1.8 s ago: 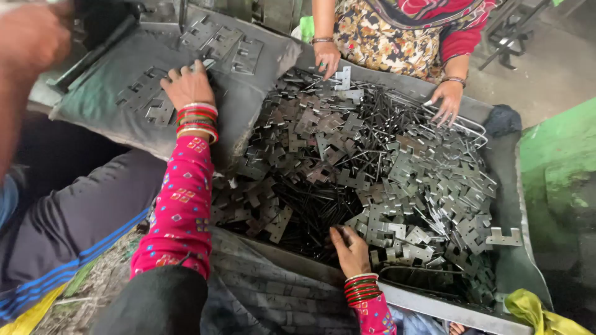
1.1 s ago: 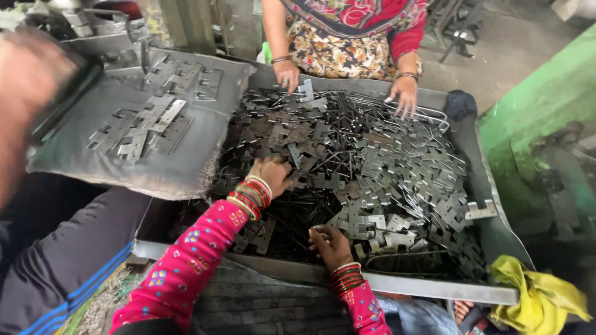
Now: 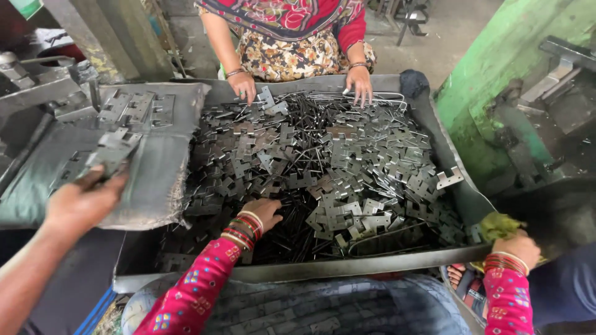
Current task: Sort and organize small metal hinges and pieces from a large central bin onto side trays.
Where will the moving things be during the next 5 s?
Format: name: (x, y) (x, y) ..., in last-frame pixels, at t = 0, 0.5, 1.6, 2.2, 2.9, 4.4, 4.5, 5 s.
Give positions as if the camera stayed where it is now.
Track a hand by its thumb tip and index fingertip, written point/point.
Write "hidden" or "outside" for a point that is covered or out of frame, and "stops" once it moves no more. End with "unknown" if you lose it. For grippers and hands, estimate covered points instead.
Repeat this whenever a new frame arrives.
yellow cloth rag: (500, 229) (401, 199) (335, 222) (357, 209) (353, 241) (348, 232) (362, 235) (369, 242)
left hand: (281, 218)/(277, 209) (331, 197)/(345, 191) (347, 227)/(351, 221) (346, 226)/(349, 218) (332, 212)/(337, 207) (322, 210)/(331, 203) (339, 213)/(358, 215) (384, 305)/(381, 258)
right hand: (497, 237)/(512, 239) (400, 223)/(405, 210) (356, 237)/(344, 225) (357, 227)/(356, 215) (318, 256)/(313, 247) (328, 250)/(334, 225) (335, 244)/(347, 219) (392, 243)/(383, 243)

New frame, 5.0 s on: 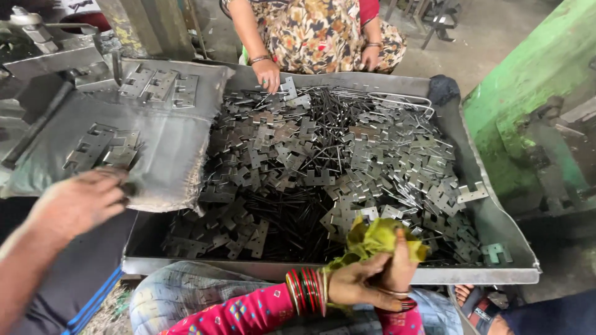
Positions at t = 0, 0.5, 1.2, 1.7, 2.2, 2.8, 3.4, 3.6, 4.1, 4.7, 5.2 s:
yellow cloth rag: (378, 240) (366, 229) (374, 234) (370, 228) (371, 236) (398, 240) (355, 238) (371, 235) (451, 241) (537, 268) (550, 257)
left hand: (393, 307)/(388, 257) (403, 290)/(396, 240) (396, 307)/(379, 257) (394, 291)/(386, 233) (390, 292)/(380, 232) (339, 201)/(366, 211) (333, 199)/(355, 193) (359, 234)/(371, 224) (365, 255)/(368, 251) (374, 278)/(370, 264) (377, 280)/(372, 267)
right hand: (399, 240)/(388, 239) (418, 232)/(398, 222) (383, 240)/(386, 225) (395, 238)/(387, 227) (385, 243)/(382, 231) (420, 238)/(406, 224) (324, 256)/(339, 232) (358, 250)/(360, 236) (461, 243)/(474, 236) (468, 278)/(525, 265) (521, 253)/(541, 253)

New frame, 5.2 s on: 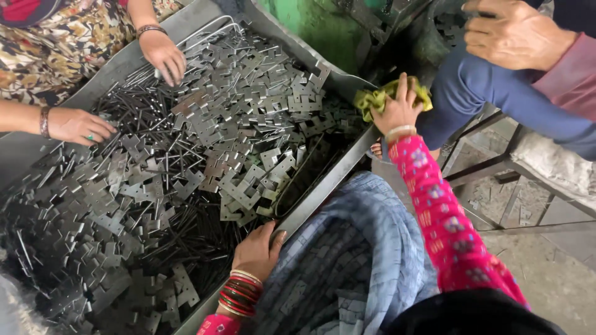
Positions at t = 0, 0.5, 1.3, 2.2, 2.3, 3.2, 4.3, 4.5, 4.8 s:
yellow cloth rag: (389, 97) (372, 102) (367, 134) stops
notched steel hinge leaf: hidden hidden hidden hidden hidden (93, 258) outside outside outside
notched steel hinge leaf: hidden hidden hidden (206, 184) (210, 188) (197, 214) outside outside outside
left hand: (283, 233)/(274, 223) (283, 235)/(272, 227) (282, 228)/(270, 228) (176, 258)/(170, 263) (173, 255)/(169, 260) (133, 228)/(134, 222) outside outside (152, 244)/(151, 247)
right hand: (371, 108)/(383, 97) (363, 110)/(388, 93) (299, 140)/(306, 121) (221, 176)/(226, 167) (219, 177)/(222, 172) (216, 195)/(216, 195) (242, 178)/(245, 158) (249, 172)/(247, 155) (234, 174)/(238, 168)

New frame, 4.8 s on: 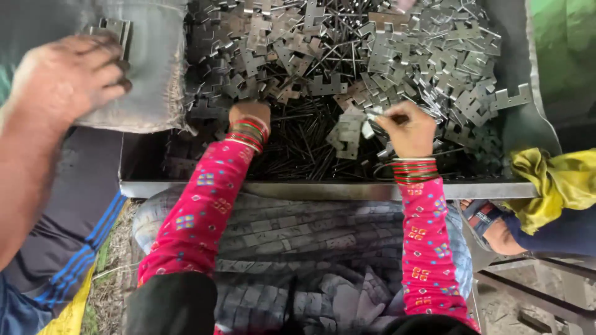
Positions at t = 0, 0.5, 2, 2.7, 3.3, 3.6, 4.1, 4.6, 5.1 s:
steel hinge piece: (372, 123) (350, 114) (168, 29) (80, 69) stops
notched steel hinge leaf: hidden hidden hidden hidden hidden hidden (299, 76) (267, 55) (162, 66)
notched steel hinge leaf: hidden hidden hidden hidden (312, 138) (290, 151) (349, 152) (270, 56) (165, 67)
left hand: (263, 120)/(260, 122) (272, 111)/(262, 110) (161, 22)/(172, 3) (150, 42)/(131, 32) (250, 103)/(246, 103) (251, 95)/(250, 95) (296, 93)/(299, 68) (255, 79)/(257, 66) (53, 58)/(41, 44)
right hand: (377, 120)/(385, 118) (350, 111)/(344, 107) (310, 163)/(312, 149) (300, 155)/(302, 145) (303, 138)/(308, 141) (297, 161)/(302, 154) (352, 122)/(344, 121) (315, 135)/(326, 130) (316, 144)/(332, 128)

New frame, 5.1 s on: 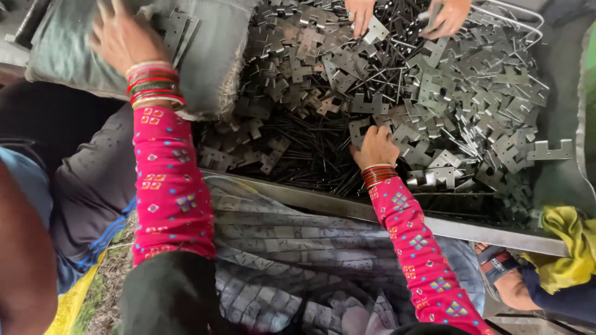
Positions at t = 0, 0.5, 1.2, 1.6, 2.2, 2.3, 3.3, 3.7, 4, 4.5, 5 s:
notched steel hinge leaf: (236, 45) (129, 40) (129, 40) (129, 40) (129, 40) (129, 40) hidden hidden hidden hidden hidden
notched steel hinge leaf: (238, 47) (131, 41) (131, 41) (131, 41) (131, 41) (131, 41) hidden hidden hidden hidden hidden
notched steel hinge leaf: (359, 132) (383, 127) (324, 137) (396, 150) (358, 103) (331, 72) hidden hidden hidden hidden hidden
notched steel hinge leaf: hidden hidden hidden (329, 81) (357, 102) (329, 70) hidden hidden hidden hidden hidden
notched steel hinge leaf: hidden hidden hidden hidden hidden hidden hidden hidden (345, 90) (374, 70) (365, 149)
notched steel hinge leaf: hidden hidden hidden hidden hidden hidden hidden (368, 153) (362, 153) (422, 143) (369, 149)
left hand: (132, 23)/(125, 8) (289, 133)/(284, 131) (297, 114)/(295, 111) (337, 65)/(344, 60) (347, 115)/(347, 90) (326, 97)/(330, 61) (312, 112)/(314, 104) (324, 111)/(323, 106) (340, 89)/(339, 83) (351, 79)/(338, 40) (373, 156)/(373, 136)
right hand: (353, 148)/(372, 135) (390, 126)/(392, 125) (332, 141)/(333, 136) (410, 130)/(405, 127) (373, 134)/(380, 123) (388, 134)/(411, 123) (477, 140)/(449, 128) (362, 150)/(371, 153) (354, 163)/(369, 158) (393, 144)/(394, 144) (384, 132)/(368, 140)

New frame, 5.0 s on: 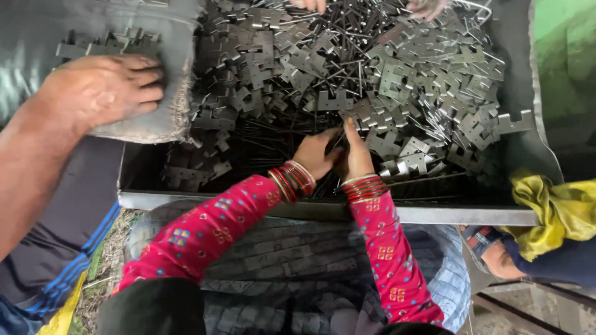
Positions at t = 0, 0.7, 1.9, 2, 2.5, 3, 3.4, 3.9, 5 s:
notched steel hinge leaf: (333, 141) (270, 37) (45, 51) (45, 51) hidden hidden hidden hidden hidden
notched steel hinge leaf: (337, 141) (272, 37) (49, 52) (49, 52) hidden hidden hidden hidden hidden
notched steel hinge leaf: hidden hidden (367, 106) (394, 112) (383, 126) (349, 131) (340, 134) (367, 137) (333, 121)
notched steel hinge leaf: hidden hidden hidden hidden hidden (324, 98) (305, 83) (320, 103) (330, 121)
left hand: (343, 148)/(341, 128) (261, 63)/(266, 35) (193, 21)/(180, 8) (265, 50)/(260, 43) (322, 108)/(321, 93) (323, 110)/(323, 113) (298, 85)/(302, 87) (317, 101)/(328, 97) (325, 123)/(333, 100)
right hand: (351, 123)/(337, 133) (354, 114)/(359, 111) (385, 130)/(383, 120) (395, 135)/(396, 118) (376, 134)/(376, 123) (336, 134)/(344, 132) (328, 142)/(328, 144) (363, 125)/(353, 122) (353, 121)/(360, 114)

